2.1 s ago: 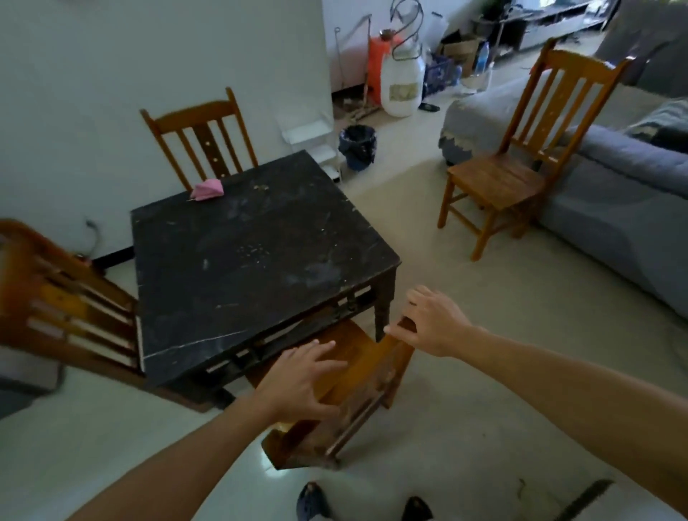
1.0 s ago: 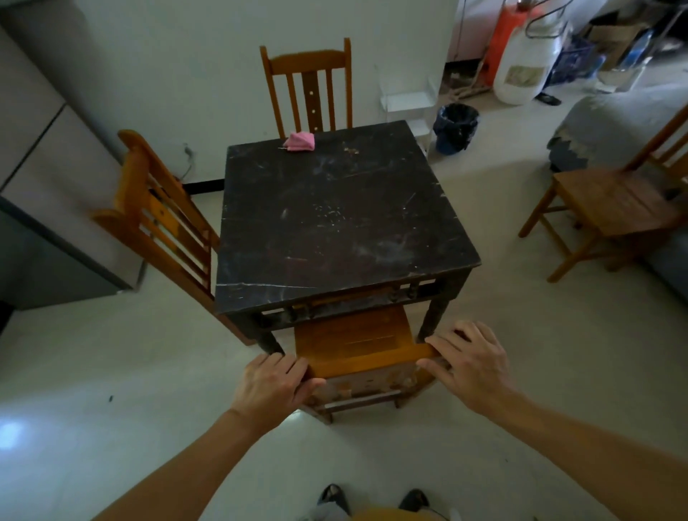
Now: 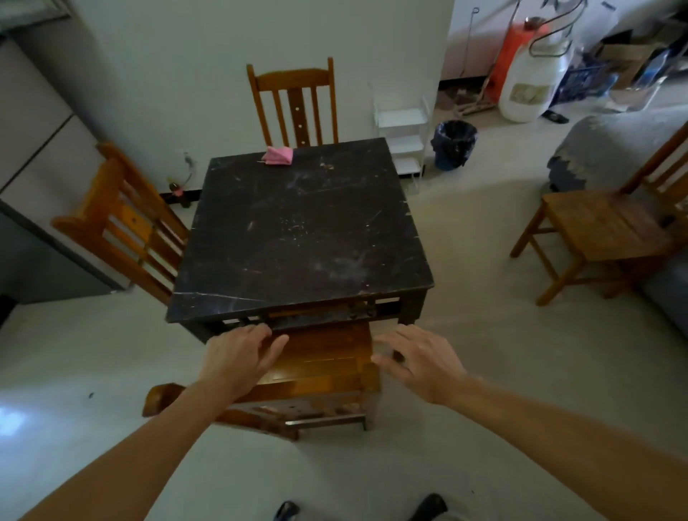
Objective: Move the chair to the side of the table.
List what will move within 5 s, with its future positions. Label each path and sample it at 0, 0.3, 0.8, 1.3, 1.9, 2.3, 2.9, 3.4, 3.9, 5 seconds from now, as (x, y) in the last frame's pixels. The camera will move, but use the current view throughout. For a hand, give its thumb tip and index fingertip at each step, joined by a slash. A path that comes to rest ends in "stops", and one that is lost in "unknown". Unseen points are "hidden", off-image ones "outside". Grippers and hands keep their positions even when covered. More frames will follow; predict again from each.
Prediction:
wooden slat-back chair: (621, 220) (621, 220) (621, 220) (621, 220) (621, 220) (622, 218) (589, 217) (578, 226) (559, 237) (523, 216)
left hand: (288, 335)/(274, 341) (435, 263)/(419, 259) (596, 190)/(580, 179) outside outside outside outside outside outside (680, 78)/(676, 105)
right hand: (372, 354)/(371, 335) (510, 294)/(512, 289) outside outside outside outside outside outside outside/(686, 74) (583, 51)/(585, 63)

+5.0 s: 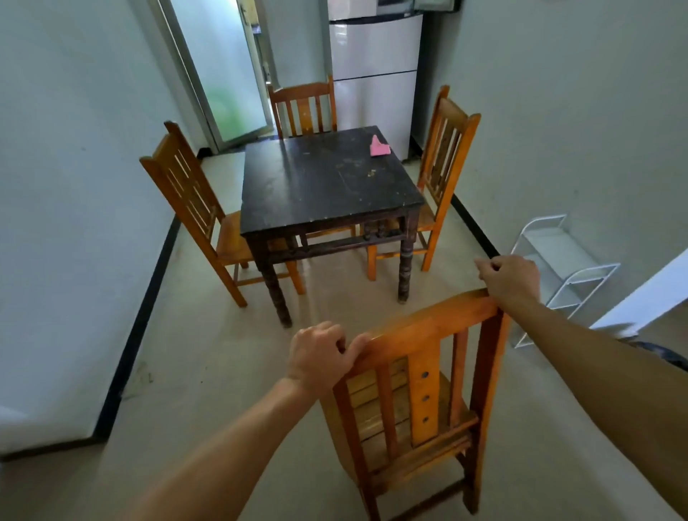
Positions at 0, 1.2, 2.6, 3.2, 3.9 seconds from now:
wooden slat-back chair: (414, 408) (379, 338) (375, 359) (389, 356) (379, 311)
left hand: (368, 332)/(342, 351) (303, 208)/(302, 233) (329, 318)/(317, 336) (379, 309)/(364, 328) (364, 249)/(354, 268)
right hand: (479, 255)/(483, 281) (419, 181)/(423, 211) (439, 277)/(456, 297) (479, 279)/(495, 303) (447, 221)/(445, 223)

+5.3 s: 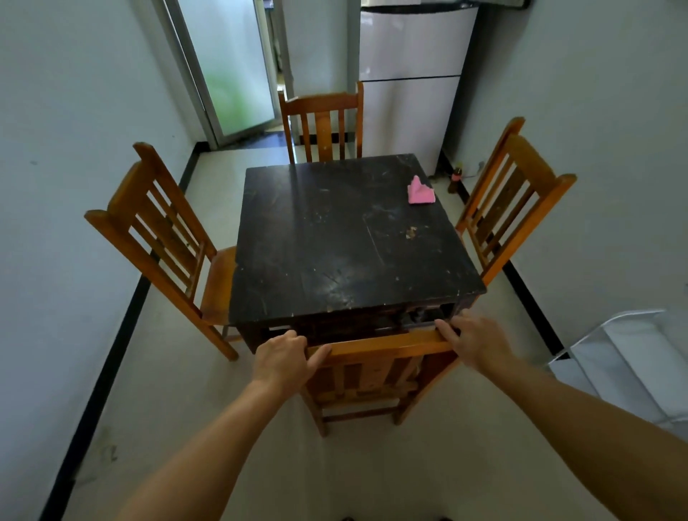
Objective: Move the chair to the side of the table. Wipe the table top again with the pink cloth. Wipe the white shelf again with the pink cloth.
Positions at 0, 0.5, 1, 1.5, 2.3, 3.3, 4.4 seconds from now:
pink cloth: (420, 192) (420, 192) (420, 192) (420, 192) (409, 189) (592, 246) (666, 354)
left hand: (330, 344)/(305, 359) (406, 272)/(388, 272) (468, 230)/(453, 229) (423, 215)/(410, 215) (405, 235)/(387, 236) (529, 237)/(524, 235) (648, 317)/(651, 303)
right hand: (439, 319)/(448, 331) (483, 284)/(483, 281) (531, 226)/(528, 227) (465, 198)/(466, 201) (409, 197)/(403, 185) (600, 241)/(592, 240) (658, 356)/(670, 348)

